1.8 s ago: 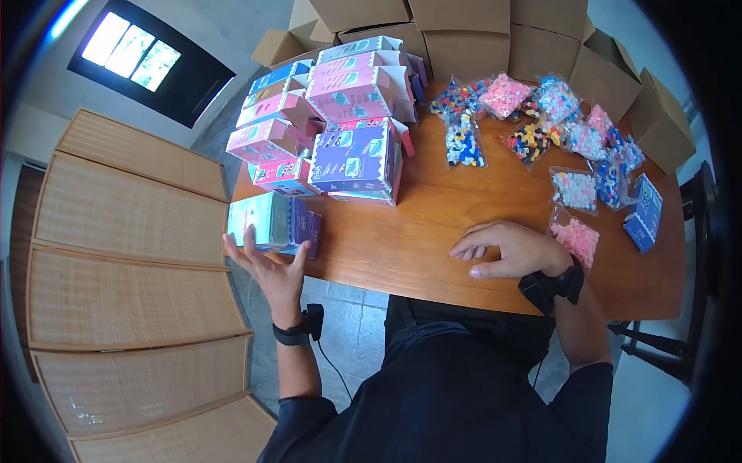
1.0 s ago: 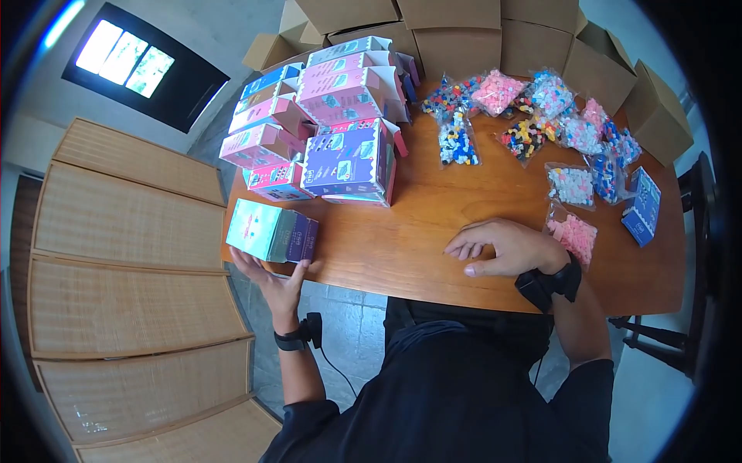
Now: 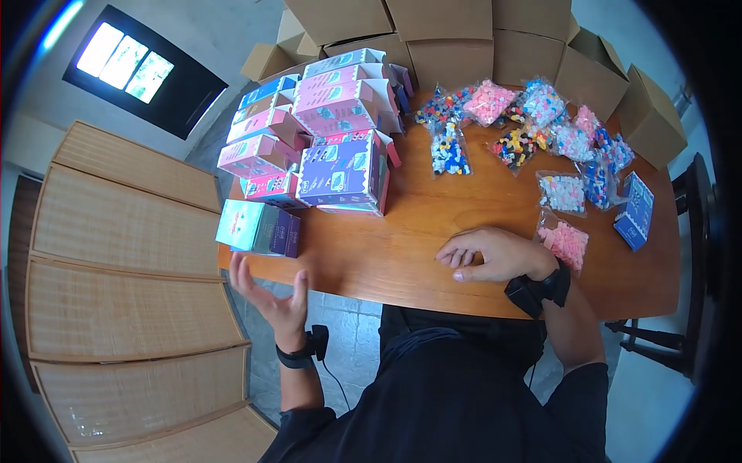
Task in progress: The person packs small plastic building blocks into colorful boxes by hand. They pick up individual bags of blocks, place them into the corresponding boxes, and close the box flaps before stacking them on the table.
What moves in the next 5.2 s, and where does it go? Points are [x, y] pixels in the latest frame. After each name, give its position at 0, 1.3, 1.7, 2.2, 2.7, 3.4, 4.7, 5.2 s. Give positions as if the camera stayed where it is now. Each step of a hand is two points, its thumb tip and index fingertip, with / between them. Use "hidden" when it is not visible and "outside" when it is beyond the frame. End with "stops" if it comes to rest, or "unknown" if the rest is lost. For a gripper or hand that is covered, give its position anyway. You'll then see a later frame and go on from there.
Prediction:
pink cardboard toy box: [255, 156] [264, 155] [219, 141] [492, 166] [487, 171] [495, 210] [516, 160] [516, 160]
clear bag of pink blocks: [563, 242] [563, 242] [563, 242] [563, 242] [549, 245] [531, 255] [502, 224] [497, 220]
left hand: [303, 269]/[245, 259] [248, 166]/[252, 140] [221, 169]/[198, 141] [487, 188]/[477, 149] [482, 188]/[473, 148] [496, 221]/[501, 182] [497, 187]/[496, 167] [495, 188]/[490, 180]
right hand: [456, 277]/[443, 260] [459, 280]/[445, 260] [486, 233]/[482, 227] [570, 215]/[572, 210] [550, 220]/[547, 210] [545, 198]/[548, 207] [515, 193]/[518, 193] [507, 206]/[507, 206]

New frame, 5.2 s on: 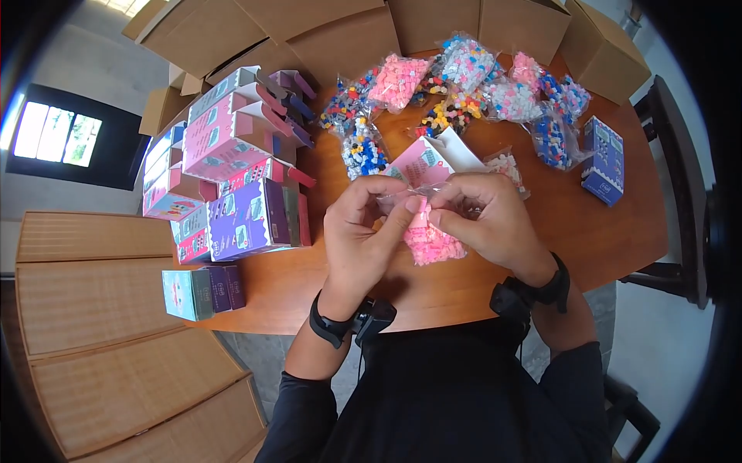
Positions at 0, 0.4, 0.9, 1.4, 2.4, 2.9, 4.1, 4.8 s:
clear bag of pink blocks: [429, 233] [433, 245] [438, 244] [445, 246] [453, 221] [455, 233] [449, 244] [447, 256]
left hand: [413, 202]/[406, 193] [412, 216]/[410, 205] [407, 236]/[412, 201] [414, 239]/[423, 208] [461, 208]/[451, 191] [461, 221]/[459, 205] [462, 245]/[464, 231] [455, 249]/[461, 234]
right hand: [437, 216]/[438, 215] [433, 226]/[436, 226] [434, 224]/[438, 226] [437, 226]/[440, 229] [473, 194]/[470, 182] [464, 198]/[463, 193] [467, 224]/[466, 221] [465, 227]/[464, 225]

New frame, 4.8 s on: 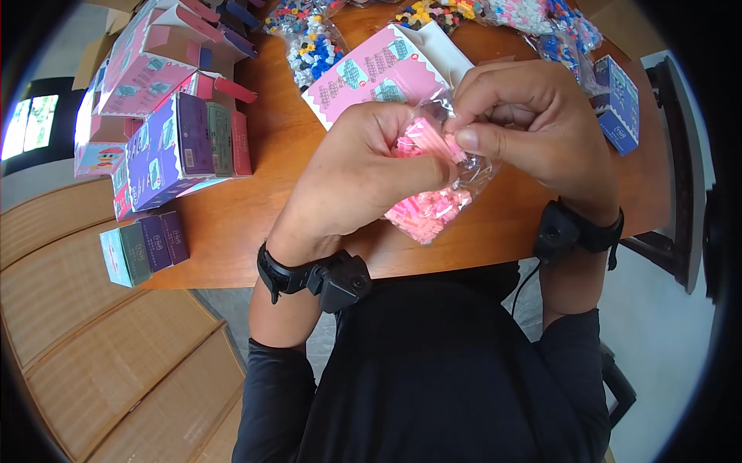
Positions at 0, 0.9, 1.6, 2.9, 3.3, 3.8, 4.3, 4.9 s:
clear bag of pink blocks: [434, 179] [442, 186] [451, 190] [425, 193] [416, 192] [407, 194] [419, 201] [419, 199]
left hand: [445, 170]/[454, 148] [464, 173]/[466, 166] [464, 182]/[466, 162] [428, 164]/[450, 145] [428, 160]/[440, 150] [427, 164]/[446, 149] [436, 193]/[459, 164] [432, 179]/[451, 153]
right hand: [464, 136]/[462, 132] [468, 142]/[466, 140] [497, 159]/[482, 145] [475, 138]/[454, 131] [468, 161]/[445, 127] [449, 170]/[447, 131] [461, 183]/[457, 150] [466, 178]/[453, 142]

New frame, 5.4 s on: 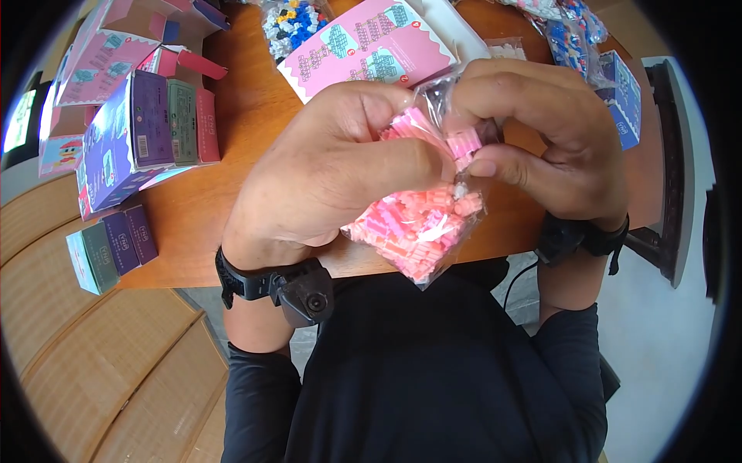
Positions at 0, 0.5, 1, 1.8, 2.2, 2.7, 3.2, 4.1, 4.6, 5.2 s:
clear bag of pink blocks: [420, 199] [400, 159] [409, 162] [417, 143] [427, 155] [413, 159] [417, 156] [425, 173] [425, 190] [422, 171]
left hand: [436, 172]/[463, 136] [411, 115]/[426, 79] [414, 105]/[442, 79] [403, 84]/[420, 58] [404, 96]/[424, 66] [345, 77]/[402, 47] [374, 74]/[413, 56] [399, 111]/[423, 71] [405, 169]/[417, 102] [401, 122]/[417, 65]
right hand: [465, 182]/[462, 121] [467, 143]/[468, 95] [480, 171]/[485, 112] [471, 150]/[483, 81] [489, 165]/[505, 107] [495, 143]/[497, 85] [505, 131]/[499, 89] [500, 193]/[507, 123] [493, 217]/[497, 160] [491, 188]/[489, 129]

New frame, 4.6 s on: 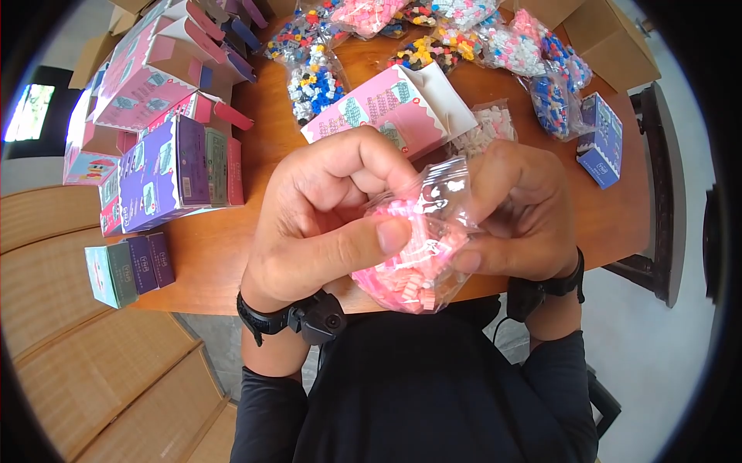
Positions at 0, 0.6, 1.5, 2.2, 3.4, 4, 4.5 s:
clear bag of pink blocks: [413, 249] [411, 237] [408, 219] [409, 222] [397, 211] [439, 219] [458, 225]
left hand: [401, 237]/[410, 193] [399, 208]/[411, 168] [400, 173]/[406, 154] [403, 185]/[404, 166] [361, 153]/[390, 151] [421, 194]/[431, 167] [433, 216]/[437, 179]
right hand: [459, 264]/[462, 226] [457, 246]/[459, 204] [450, 186]/[449, 181] [451, 200]/[446, 188] [442, 186]/[431, 172] [471, 216]/[465, 174] [497, 242]/[481, 187]

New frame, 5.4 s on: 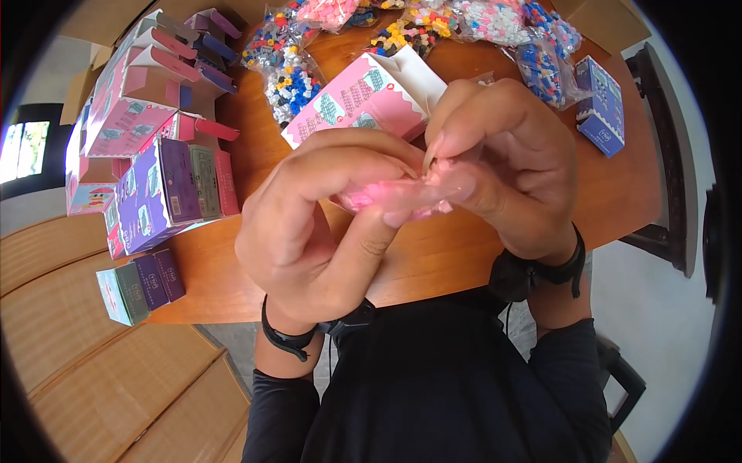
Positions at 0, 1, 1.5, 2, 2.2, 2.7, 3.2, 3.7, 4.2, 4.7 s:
clear bag of pink blocks: [397, 194] [403, 173] [412, 180] [421, 188] [425, 195] [419, 194] [404, 192] [403, 196] [419, 189] [420, 192]
left hand: [417, 206]/[386, 171] [396, 169]/[377, 132] [411, 177]/[395, 150] [414, 180]/[401, 149] [409, 179]/[405, 151] [402, 172]/[406, 143] [410, 175]/[413, 135] [398, 174]/[412, 143] [407, 170]/[423, 142] [403, 158]/[418, 135]
right hand: [445, 183]/[444, 147] [443, 153]/[431, 133] [445, 167]/[449, 149] [444, 166]/[448, 155] [441, 165]/[446, 154] [430, 168]/[435, 160] [432, 162]/[438, 152] [421, 161]/[435, 120] [433, 148]/[442, 116] [453, 140]/[442, 128]

